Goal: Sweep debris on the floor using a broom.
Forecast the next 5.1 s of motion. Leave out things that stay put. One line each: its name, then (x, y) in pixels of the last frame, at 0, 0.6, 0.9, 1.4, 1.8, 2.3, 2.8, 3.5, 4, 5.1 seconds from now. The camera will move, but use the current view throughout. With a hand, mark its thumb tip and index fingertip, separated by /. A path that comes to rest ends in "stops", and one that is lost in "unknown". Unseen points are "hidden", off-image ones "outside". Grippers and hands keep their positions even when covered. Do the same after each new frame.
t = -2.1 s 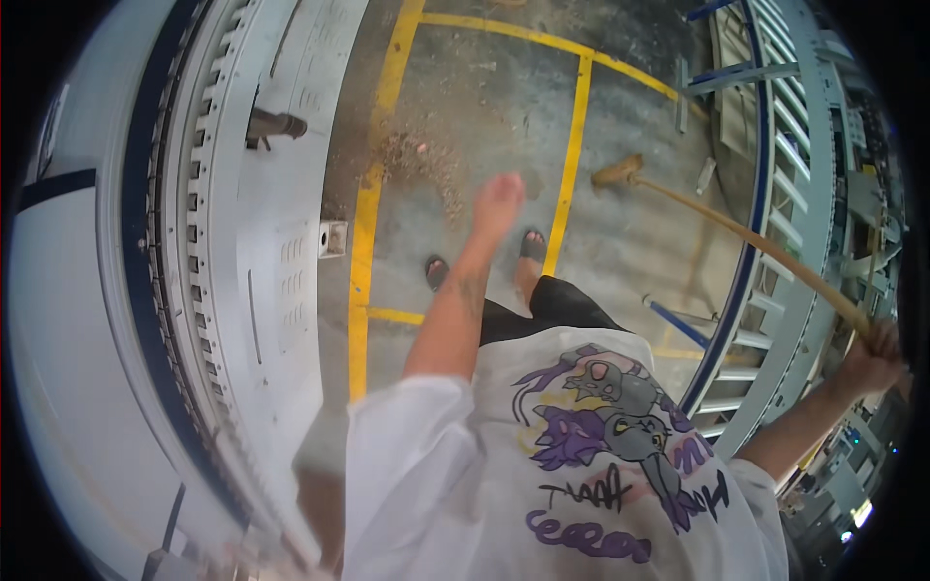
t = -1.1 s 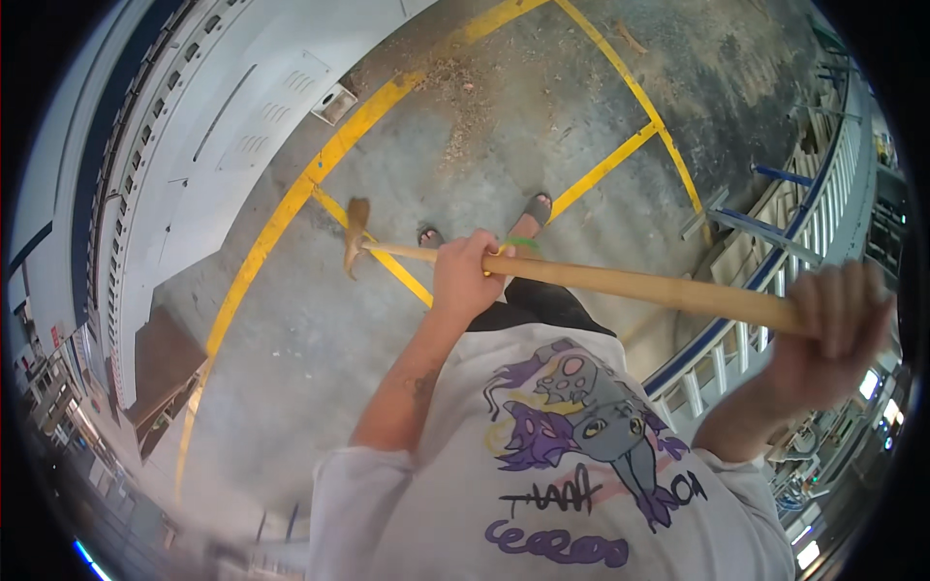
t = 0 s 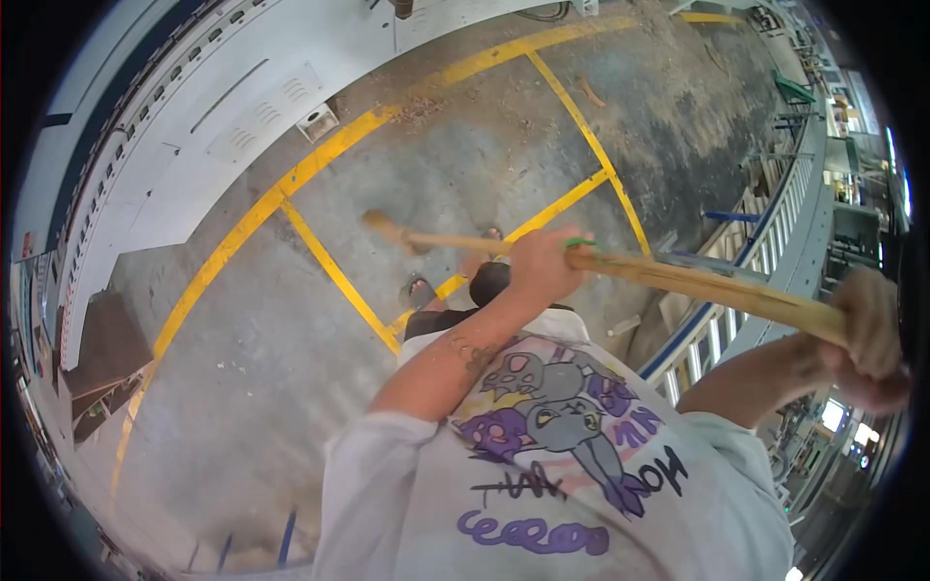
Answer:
broom with bamboo handle: (596, 261) (650, 188) (637, 247) (595, 90) (607, 87) (592, 46) (625, 68) (611, 79) (544, 121) (598, 81)
left hand: (588, 249)/(577, 251) (634, 169)/(619, 174) (619, 232)/(624, 221) (546, 133)/(537, 133) (617, 86)/(605, 77) (544, 82)/(534, 77) (606, 87)/(597, 79) (592, 90)/(587, 83) (529, 125)/(531, 118) (550, 108)/(549, 98)

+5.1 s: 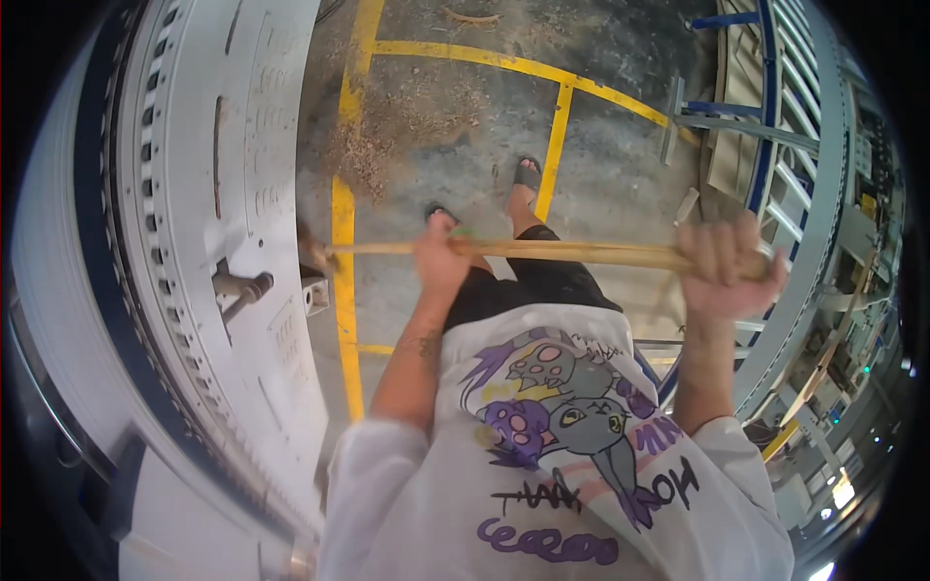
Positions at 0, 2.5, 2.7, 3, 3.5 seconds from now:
broom with bamboo handle: (487, 248) (484, 264) (493, 214) (469, 213) (509, 203)
left hand: (466, 228)/(455, 222) (454, 220)/(453, 210) (461, 186)/(456, 173) (425, 204)/(421, 195) (481, 193)/(480, 182)
right hand: (792, 253)/(755, 266) (806, 221)/(791, 225) (811, 158)/(792, 167) (681, 156)/(664, 167) (735, 213)/(725, 219)

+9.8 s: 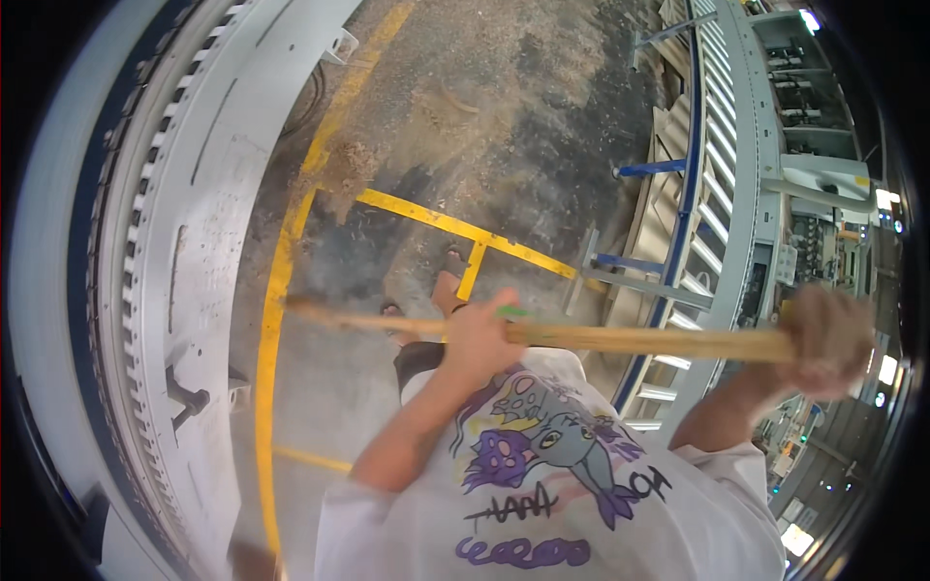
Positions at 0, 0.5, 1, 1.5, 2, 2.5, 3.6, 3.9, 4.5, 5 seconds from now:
broom with bamboo handle: (530, 336) (645, 218) (662, 244) (407, 342) (601, 166) (474, 160) (448, 182) (367, 213) (570, 24) (413, 100)
pile of sawdust and wood chips: (346, 171) (346, 171) (511, 92) (468, 109) (457, 61) (387, 54) (387, 54) (387, 54) outside outside
left hand: (525, 318)/(513, 312) (652, 222)/(642, 212) (637, 246)/(632, 228) (371, 348)/(358, 331) (574, 179)/(582, 161) (479, 187)/(472, 179) (456, 202)/(446, 198) (362, 244)/(350, 247) (568, 52)/(559, 48) (399, 152)/(392, 150)
right hand: (863, 343)/(847, 367) (883, 298)/(877, 319) (871, 346)/(863, 352) (510, 280)/(508, 296) (826, 216)/(818, 219) (798, 29)/(790, 46) (755, 79)/(768, 104) (540, 102)/(532, 125) unknown

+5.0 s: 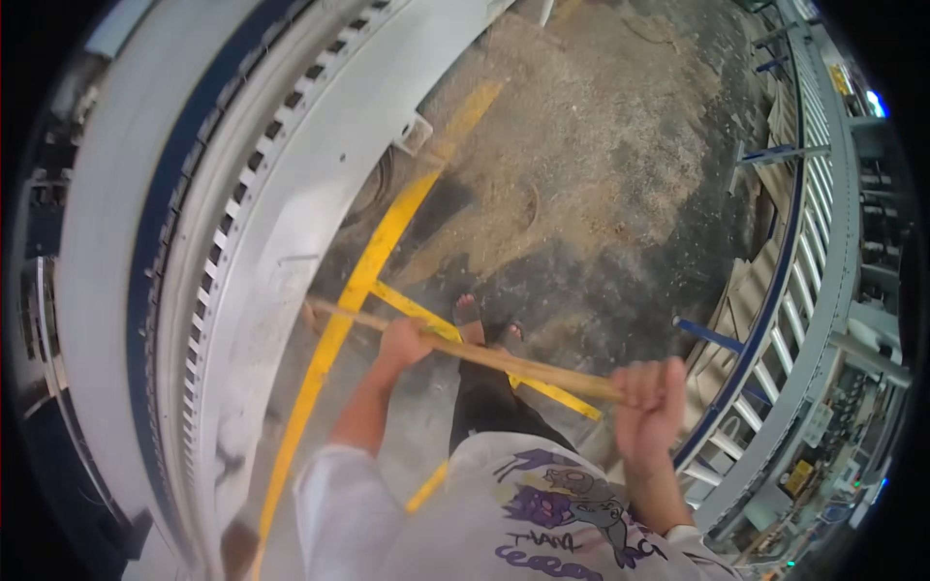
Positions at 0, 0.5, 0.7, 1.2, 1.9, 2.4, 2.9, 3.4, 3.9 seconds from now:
broom with bamboo handle: (443, 346) (642, 342) (586, 383) (673, 313) (629, 246) (632, 249) (610, 274) (627, 245) (683, 241)
pile of sawdust and wood chips: (530, 182) (496, 158) (520, 157) (548, 162) (574, 142) stops
left hand: (439, 338)/(434, 329) (633, 345)/(625, 335) (598, 374)/(568, 374) (658, 314)/(650, 309) (588, 262)/(578, 255) (620, 264)/(613, 255) (603, 294)/(592, 285) (599, 259)/(591, 247) (642, 256)/(634, 246)

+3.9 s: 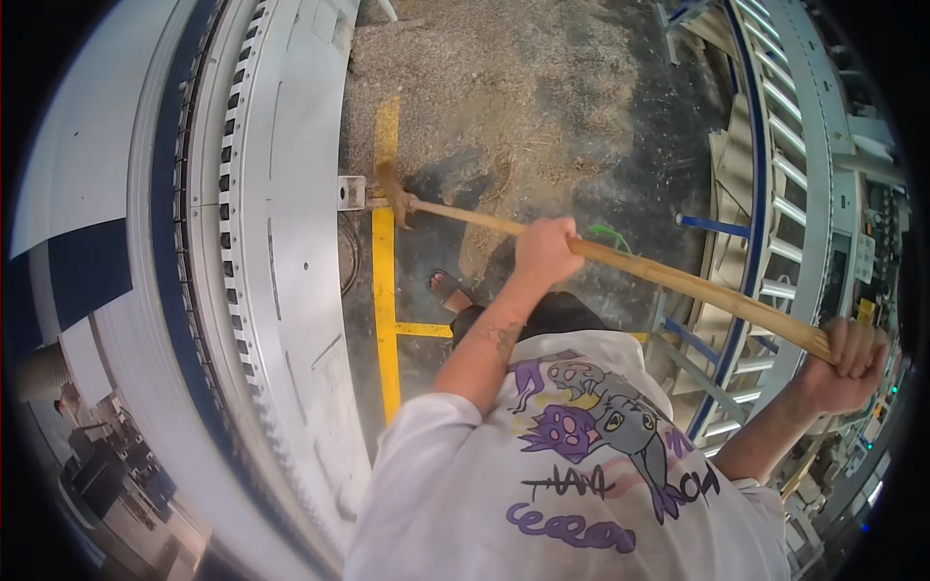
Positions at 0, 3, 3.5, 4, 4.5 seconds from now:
broom with bamboo handle: (589, 250) (558, 65) (541, 46) (529, 26) (510, 96)
left hand: (577, 245)/(564, 242) (546, 66)/(535, 65) (532, 93)/(527, 92) (522, 71)/(512, 75) (512, 134)/(510, 133)

